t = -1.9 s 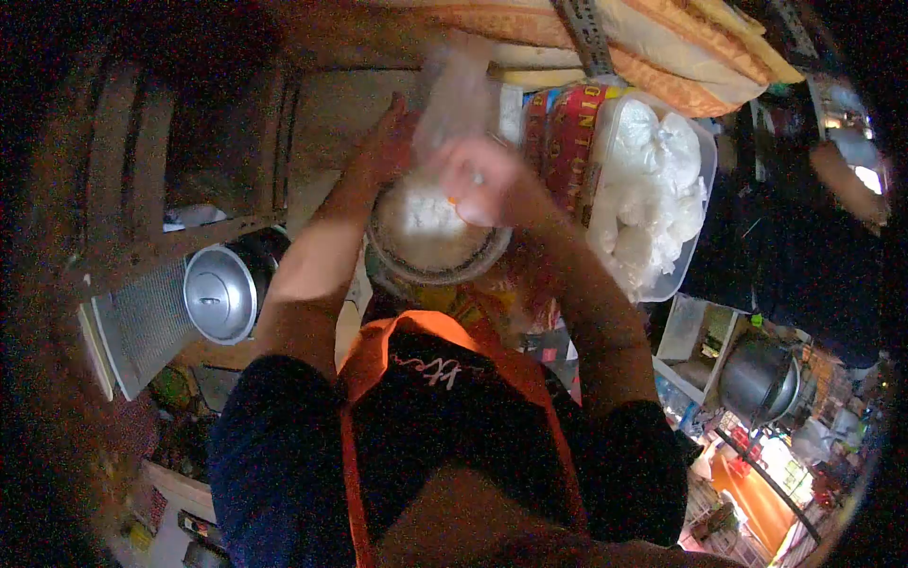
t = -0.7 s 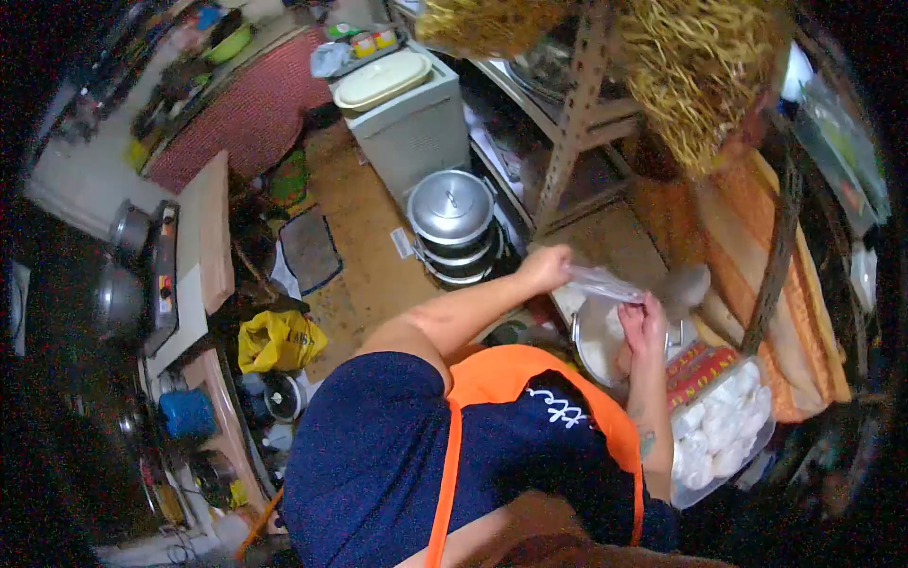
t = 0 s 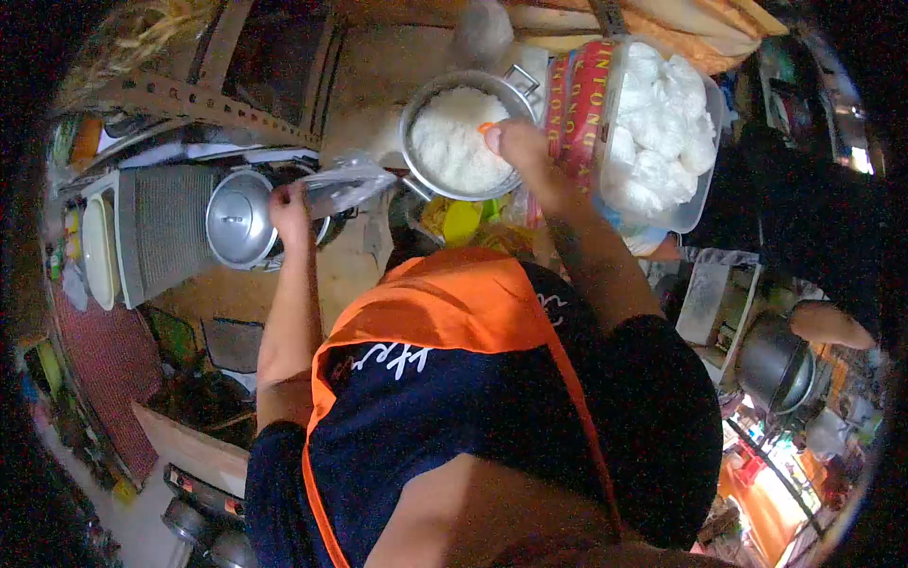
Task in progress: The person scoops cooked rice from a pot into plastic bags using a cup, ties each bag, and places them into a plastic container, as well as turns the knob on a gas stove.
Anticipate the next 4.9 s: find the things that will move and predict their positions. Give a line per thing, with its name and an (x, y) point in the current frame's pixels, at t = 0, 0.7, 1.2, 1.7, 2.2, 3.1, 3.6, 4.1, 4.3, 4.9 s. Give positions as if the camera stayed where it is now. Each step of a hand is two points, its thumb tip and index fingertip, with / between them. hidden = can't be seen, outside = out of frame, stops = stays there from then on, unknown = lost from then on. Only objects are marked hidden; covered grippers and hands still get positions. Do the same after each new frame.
orange measuring cup: (495, 135) (500, 127) (427, 126) (435, 163) (446, 171) (505, 115) (502, 120) (519, 89) (501, 159) (505, 146)
clear plastic bag: (345, 186) (401, 203) (417, 212) (421, 215) (420, 215) (485, 109) (483, 141) (455, 124) (433, 124) (503, 125)
left hand: (302, 182)/(299, 188) (410, 191)/(395, 177) (424, 191)/(409, 190) (424, 197)/(409, 195) (425, 195)/(411, 192) (524, 80)/(531, 92) (483, 76)/(502, 79) (448, 72)/(454, 75) (440, 66)/(442, 71) (494, 93)/(492, 96)
right hand: (491, 139)/(494, 137) (508, 132)/(514, 127) (435, 145)/(437, 143) (442, 176)/(446, 175) (460, 183)/(465, 182) (561, 118)/(562, 125) (496, 95)/(497, 98) (524, 56)/(529, 62) (489, 143)/(500, 143) (534, 71)/(531, 60)

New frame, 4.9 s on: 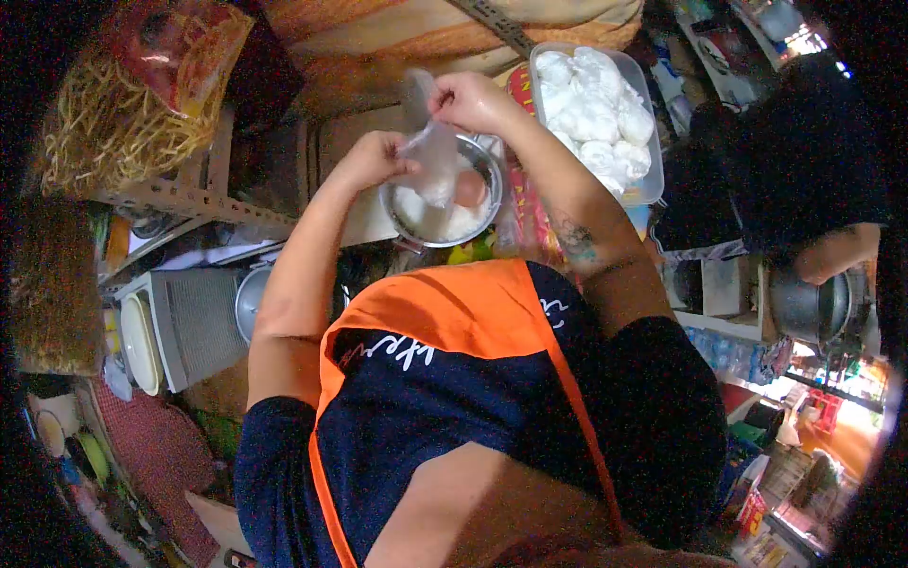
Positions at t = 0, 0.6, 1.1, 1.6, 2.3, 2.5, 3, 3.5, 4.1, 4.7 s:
clear plastic bag: (433, 163) (464, 80) (499, 127) (536, 185) (590, 130) (584, 133) (586, 189) (565, 193) (587, 217) (666, 182)
left hand: (416, 142)/(418, 145) (461, 146)/(440, 61) (505, 162)/(505, 140) (523, 163)/(514, 156) (574, 113)/(570, 115) (569, 124)/(566, 118) (567, 145)/(585, 138) (557, 140)/(556, 135) (583, 170)/(579, 163) (672, 160)/(671, 154)
right hand: (439, 114)/(435, 107) (461, 107)/(458, 101) (428, 112)/(447, 94) (535, 186)/(545, 172) (558, 143)/(554, 157) (583, 156)/(588, 162) (609, 169)/(601, 152) (605, 178)/(602, 167) (611, 187)/(611, 178) (677, 179)/(681, 161)

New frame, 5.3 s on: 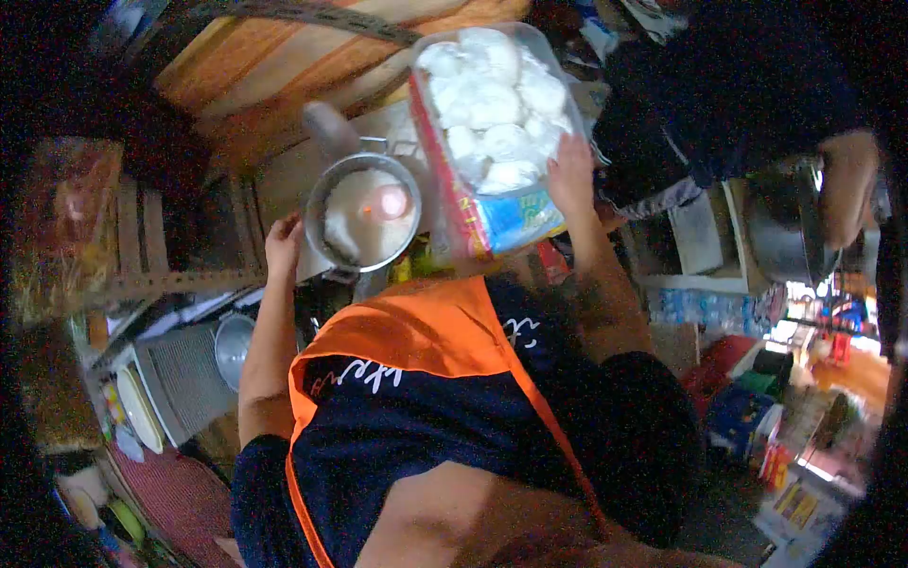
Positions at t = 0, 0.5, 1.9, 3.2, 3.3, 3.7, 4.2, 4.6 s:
clear plastic bag: hidden hidden (303, 109) (301, 236) (293, 235) (306, 238) (307, 255) (293, 259)
left hand: (301, 223)/(299, 217) (268, 290)/(271, 298) (313, 177)/(313, 173) (297, 246)/(296, 228) (270, 241)/(258, 235) (290, 272)/(282, 272) (288, 271)/(283, 270) (264, 270)/(265, 265)
right hand: (555, 158)/(563, 135) (327, 125)/(343, 121) (310, 85)/(318, 85) (307, 218)/(309, 222) (299, 225)/(307, 234) (320, 215)/(314, 218) (316, 227)/(315, 221) (338, 246)/(317, 241)

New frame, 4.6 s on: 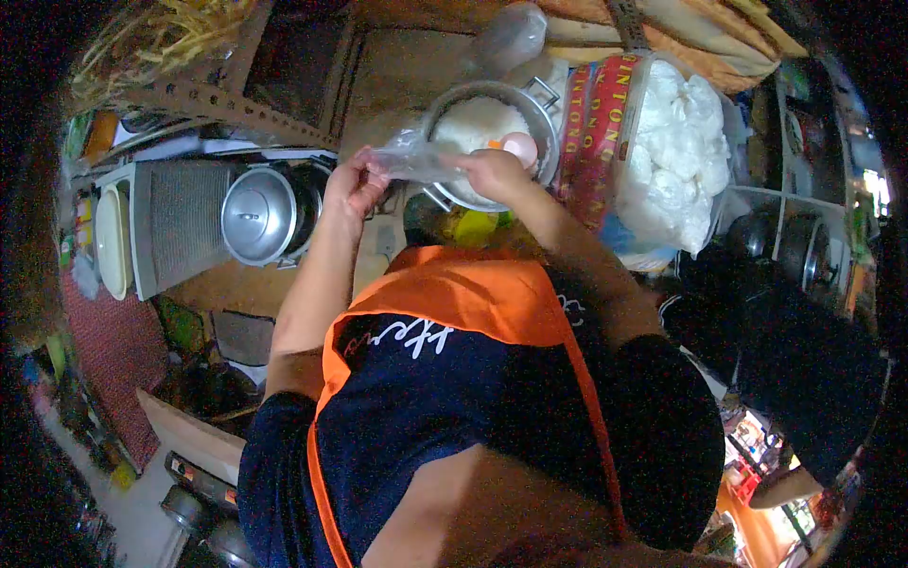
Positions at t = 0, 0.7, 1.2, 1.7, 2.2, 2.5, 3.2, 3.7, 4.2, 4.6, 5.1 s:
orange measuring cup: (516, 149) (509, 125) (488, 112) (474, 166) (465, 185) (462, 188) (491, 164) (529, 132) (525, 143) (531, 150) (537, 142)
clear plastic bag: (411, 159) (345, 198) (400, 182) (403, 184) (404, 183) (402, 183) (386, 187) (510, 119) (508, 159) (505, 168) (505, 171)
left hand: (369, 153)/(372, 147) (358, 193)/(351, 184) (437, 204)/(423, 192) (438, 204)/(423, 194) (438, 202)/(424, 190) (437, 204)/(423, 192) (382, 164)/(374, 155) (526, 97)/(533, 108) (509, 99)/(525, 100) (514, 102)/(524, 110) (526, 115)/(534, 128)
right hand: (469, 174)/(449, 155) (498, 139)/(501, 139) (500, 133)/(500, 129) (482, 183)/(478, 181) (479, 196)/(480, 193) (468, 203)/(469, 199) (520, 165)/(520, 164) (565, 153)/(556, 149) (515, 125)/(522, 117) (516, 134)/(522, 123) (542, 108)/(556, 110)

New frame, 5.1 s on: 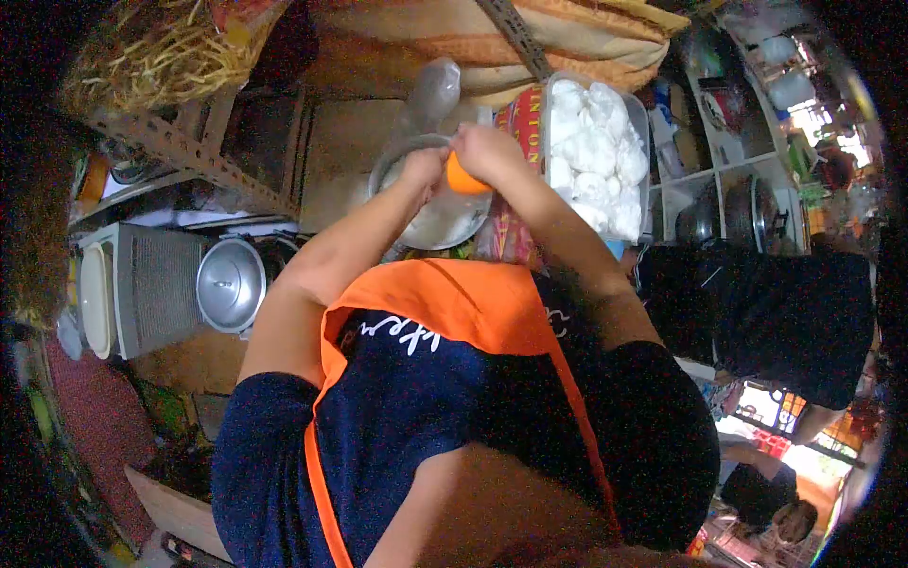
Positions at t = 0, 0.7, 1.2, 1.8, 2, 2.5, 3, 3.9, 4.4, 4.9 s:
orange measuring cup: (465, 173) (437, 199) (421, 214) stops
clear plastic bag: (440, 199) (452, 174) (402, 125) (555, 219) (553, 232) (447, 155) (424, 222) (433, 224) (535, 232) (578, 124)
left hand: (449, 148)/(457, 158) (465, 131)/(474, 131) (499, 193)/(496, 158) (538, 218)/(550, 211) (553, 217)/(550, 211) (437, 134)/(431, 138) (399, 216)/(387, 197) (429, 163)/(424, 154) (529, 200)/(538, 194) (582, 130)/(585, 112)
right hand: (456, 134)/(469, 136) (414, 178)/(423, 137) (454, 153)/(463, 151) (558, 247)/(566, 242) (617, 240)/(614, 247) (469, 139)/(468, 153) (405, 188)/(392, 176) (458, 157)/(444, 138) (577, 193)/(588, 182) (618, 289)/(633, 267)

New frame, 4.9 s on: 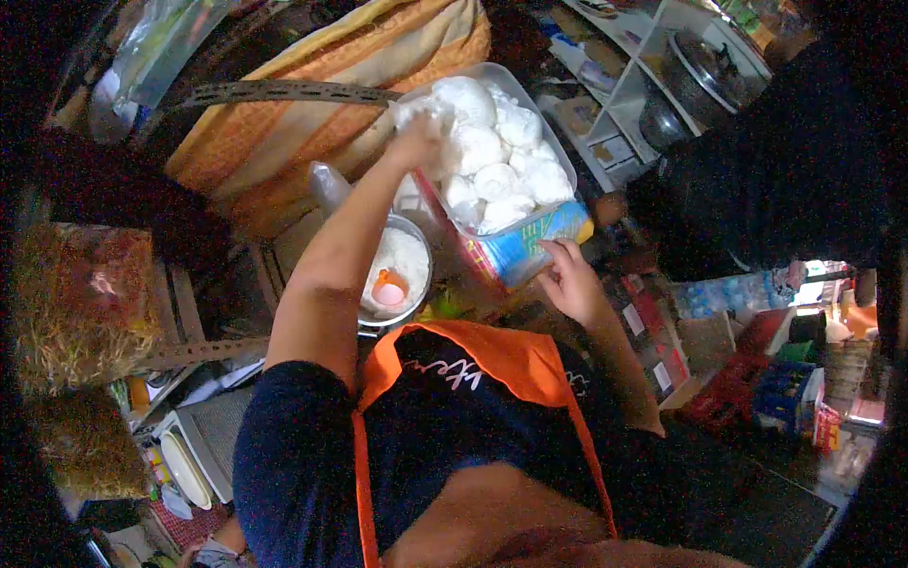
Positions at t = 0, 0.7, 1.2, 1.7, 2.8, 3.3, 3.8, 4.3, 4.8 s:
clear plastic bag: hidden (313, 194) (316, 189) (321, 179) (364, 227) (354, 276) (304, 359) (329, 351) (356, 343)
left hand: (439, 142)/(433, 123) (300, 357)/(294, 347) (292, 304)/(297, 302) (326, 213)/(333, 213) (313, 219)/(298, 215) (317, 305)/(312, 309) (270, 369)/(274, 370) (364, 329)/(362, 336) (357, 328)/(356, 336)
right hand: (547, 274)/(546, 243) (330, 191)/(335, 179) (324, 168)/(329, 166) (334, 148)/(339, 146) (371, 219)/(378, 212) (383, 256)/(380, 247) (381, 267)/(378, 264) (388, 290)/(387, 289) (387, 298)/(385, 292)

